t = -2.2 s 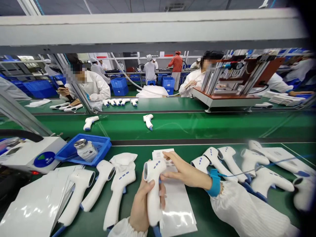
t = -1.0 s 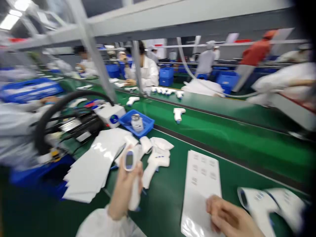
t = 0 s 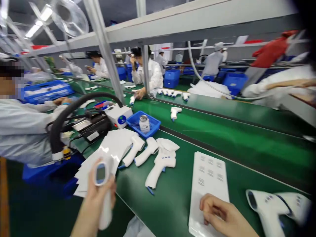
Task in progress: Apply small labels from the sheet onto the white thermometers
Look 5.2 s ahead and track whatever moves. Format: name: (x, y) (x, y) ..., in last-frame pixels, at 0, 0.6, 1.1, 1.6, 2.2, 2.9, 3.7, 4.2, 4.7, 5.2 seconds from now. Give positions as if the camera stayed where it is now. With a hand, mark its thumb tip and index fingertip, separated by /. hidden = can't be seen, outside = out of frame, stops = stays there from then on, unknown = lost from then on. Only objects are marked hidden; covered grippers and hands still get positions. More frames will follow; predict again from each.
white and blue infrared thermometer: (104, 191) (241, 197) (236, 194) (235, 195) (239, 195) (238, 194) (237, 194) (236, 193) (240, 196) (250, 189)
small clear printed label: hidden (222, 200) (217, 189) (217, 190) (217, 189) (217, 189) (216, 189) (217, 189) (215, 187) hidden
left hand: (118, 176)/(101, 162) (222, 197)/(206, 171) (222, 205)/(208, 172) (219, 206)/(208, 173) (220, 202)/(209, 173) unknown
right hand: (203, 218)/(212, 224) (223, 214)/(224, 219) (221, 186)/(220, 188) (220, 184)/(221, 186) (220, 184)/(221, 186) (220, 184)/(221, 186) (220, 183)/(220, 185) (220, 183)/(220, 185) (220, 177)/(219, 180) (226, 190)/(227, 192)

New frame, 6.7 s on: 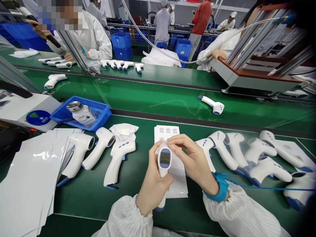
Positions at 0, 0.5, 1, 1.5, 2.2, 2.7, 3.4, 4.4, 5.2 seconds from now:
white and blue infrared thermometer: (164, 167) (159, 94) (74, 79) stops
white and blue infrared thermometer: (212, 104) (212, 104) (185, 129) (150, 160) (153, 153) (167, 168) (167, 169) stops
small clear printed label: hidden hidden hidden hidden (161, 154) (168, 159) stops
left hand: (171, 171)/(159, 142) (157, 148)/(153, 138) (141, 140)/(141, 132) (159, 151)/(146, 133) (160, 148)/(151, 130) (176, 162)/(163, 143) (171, 171)/(162, 144) (168, 164)/(161, 144) (169, 163)/(161, 145)
right hand: (172, 146)/(168, 145) (164, 105)/(169, 103) unknown

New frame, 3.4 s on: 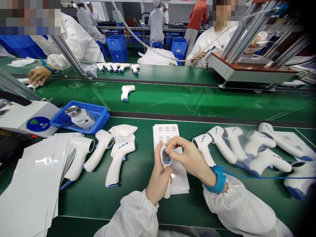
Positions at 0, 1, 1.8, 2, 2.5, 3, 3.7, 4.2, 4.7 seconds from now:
white and blue infrared thermometer: (166, 166) (167, 168) (167, 169) (166, 168) (159, 157) (160, 166) (162, 155) (160, 91) (160, 91)
white and blue infrared thermometer: hidden hidden (240, 104) (240, 104) (240, 104) (240, 104) (240, 104) (240, 104) (211, 129)
left hand: (171, 168)/(160, 142) (168, 161)/(159, 143) (168, 160)/(160, 143) (163, 151)/(162, 144) (160, 151)/(155, 138) (160, 150)/(155, 140) (175, 166)/(151, 134) (155, 158)/(150, 142) (145, 148)/(142, 139)
right hand: (168, 150)/(168, 152) (168, 150)/(167, 152) (168, 150)/(167, 151) (167, 149)/(167, 151) (167, 150)/(170, 154) (168, 147)/(170, 140) (157, 169)/(153, 146) (175, 97)/(178, 93) unknown

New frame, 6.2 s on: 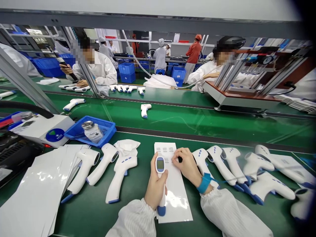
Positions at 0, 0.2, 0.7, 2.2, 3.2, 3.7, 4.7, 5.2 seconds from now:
white and blue infrared thermometer: (161, 179) (161, 176) (162, 177) (163, 180) (161, 170) (163, 174) (166, 110) (166, 110)
white and blue infrared thermometer: hidden hidden hidden (227, 127) (227, 127) (227, 127) hidden (192, 121)
small clear printed label: (172, 159) (169, 172) (163, 163) (163, 164) (165, 161) hidden hidden hidden
left hand: (168, 167)/(157, 154) (168, 167)/(159, 153) (170, 169)/(160, 152) (164, 168)/(159, 154) (162, 162)/(158, 151) (171, 172)/(160, 152) unknown
right hand: (174, 159)/(174, 162) (175, 182)/(175, 186) (165, 161)/(165, 163) (165, 158)/(165, 160) (167, 161)/(171, 166) (162, 164)/(165, 152) unknown

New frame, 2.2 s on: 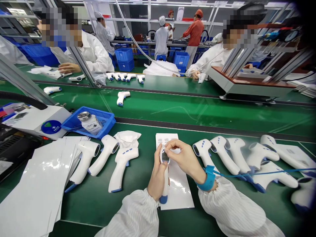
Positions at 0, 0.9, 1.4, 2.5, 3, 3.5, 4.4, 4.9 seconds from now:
white and blue infrared thermometer: (165, 171) (162, 161) (165, 166) (167, 99) stops
white and blue infrared thermometer: (201, 77) (201, 77) (201, 77) hidden (199, 106) (156, 172) (163, 149) (160, 145)
left hand: (166, 159)/(160, 145) (164, 154)/(160, 143) (173, 164)/(162, 143) unknown
right hand: (167, 150)/(167, 152) (169, 154)/(173, 159) (164, 156)/(167, 144) unknown

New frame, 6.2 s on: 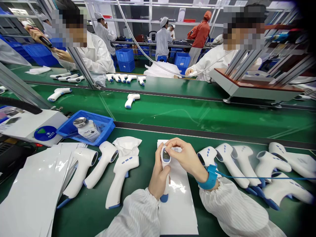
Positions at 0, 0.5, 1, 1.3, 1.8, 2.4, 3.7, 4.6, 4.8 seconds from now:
white and blue infrared thermometer: (166, 169) (165, 168) (164, 169) (164, 170) (160, 166) (172, 112) (154, 99) stops
white and blue infrared thermometer: hidden (238, 119) (238, 119) (238, 119) (238, 119) (238, 119) (165, 175) (166, 170) (165, 170)
left hand: (171, 164)/(162, 144) (168, 158)/(162, 144) (167, 158)/(163, 144) (163, 151)/(163, 145) (170, 165)/(164, 144) (163, 155)/(154, 139) (172, 167)/(160, 149) (170, 158)/(158, 143) (170, 159)/(159, 143)
right hand: (167, 148)/(167, 151) (167, 148)/(168, 151) (167, 149)/(167, 150) (168, 144)/(167, 147) (169, 147)/(165, 148) (169, 123)/(172, 114) (174, 177)/(168, 161) (179, 148)/(178, 150) (181, 159)/(179, 162)

